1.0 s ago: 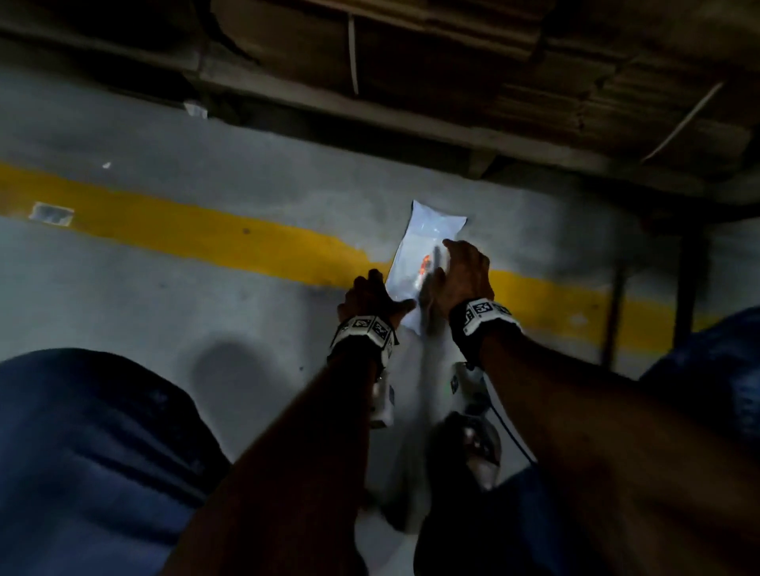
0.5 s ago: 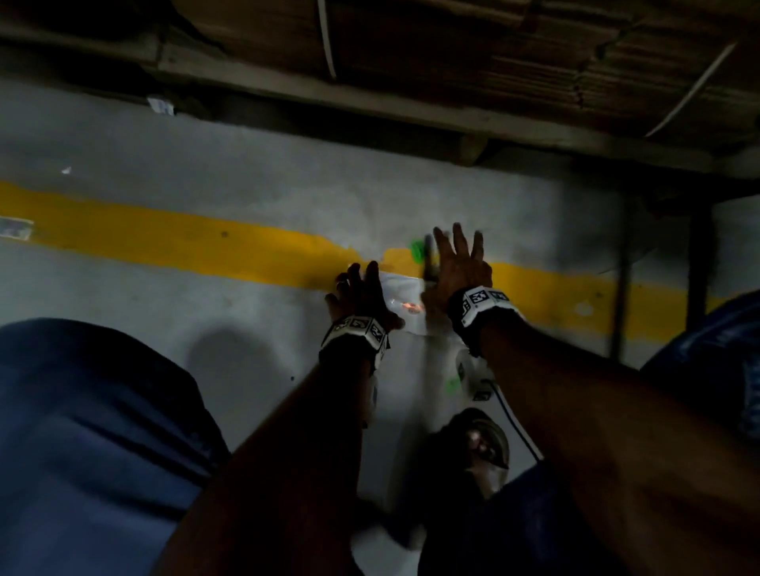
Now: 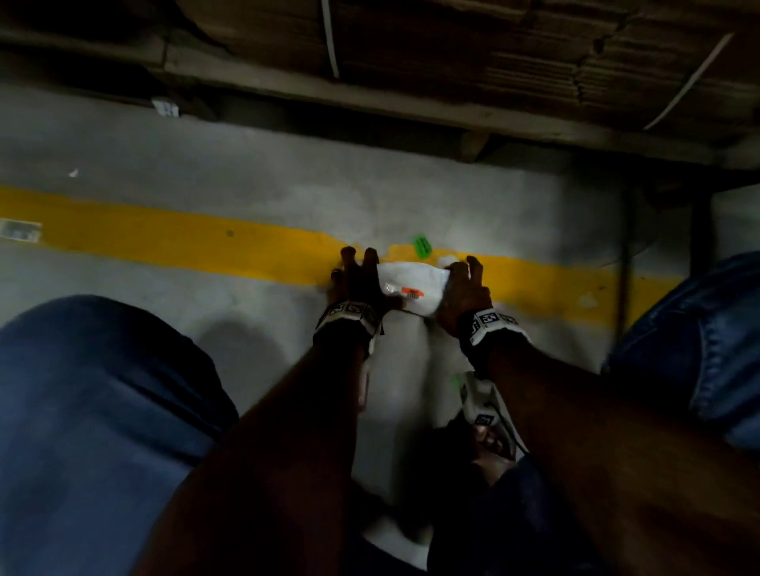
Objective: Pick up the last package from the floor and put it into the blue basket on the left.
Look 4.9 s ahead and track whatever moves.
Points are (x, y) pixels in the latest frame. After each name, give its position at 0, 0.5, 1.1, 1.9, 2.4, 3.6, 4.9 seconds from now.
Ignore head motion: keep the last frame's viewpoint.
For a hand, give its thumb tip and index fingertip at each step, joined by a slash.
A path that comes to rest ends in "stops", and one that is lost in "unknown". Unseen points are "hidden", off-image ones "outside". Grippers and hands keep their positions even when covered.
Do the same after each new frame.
white package with orange label: (411, 289) (559, 120) hidden hidden hidden hidden hidden
left hand: (415, 301)/(373, 258) (445, 349)/outside unknown
right hand: (426, 307)/(450, 268) (673, 299)/(712, 66) unknown

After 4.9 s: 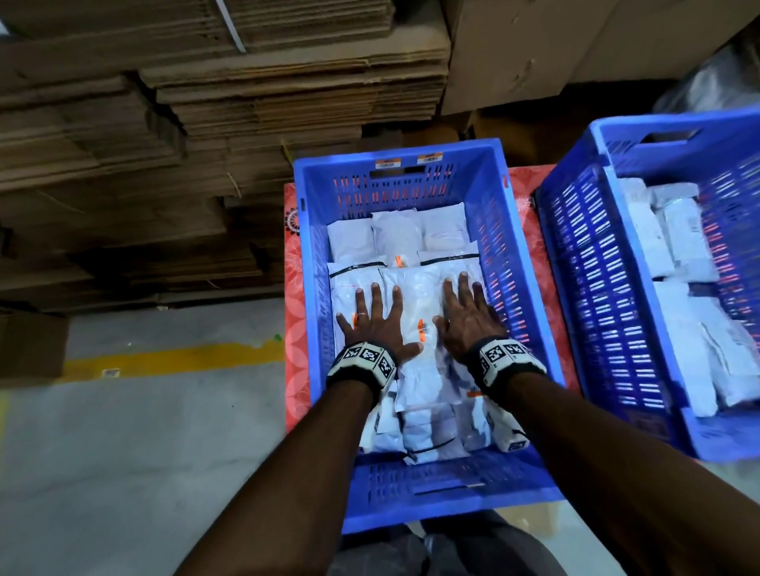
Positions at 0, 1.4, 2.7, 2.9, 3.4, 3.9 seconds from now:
left hand: (423, 343)/(397, 288) (399, 305)/(381, 277) (422, 323)/(395, 288) (415, 321)/(393, 284) (398, 319)/(376, 289) (391, 322)/(367, 301)
right hand: (439, 315)/(447, 278) (438, 310)/(454, 280) (464, 324)/(475, 285) (468, 328)/(471, 285) (451, 305)/(461, 275) (422, 312)/(440, 283)

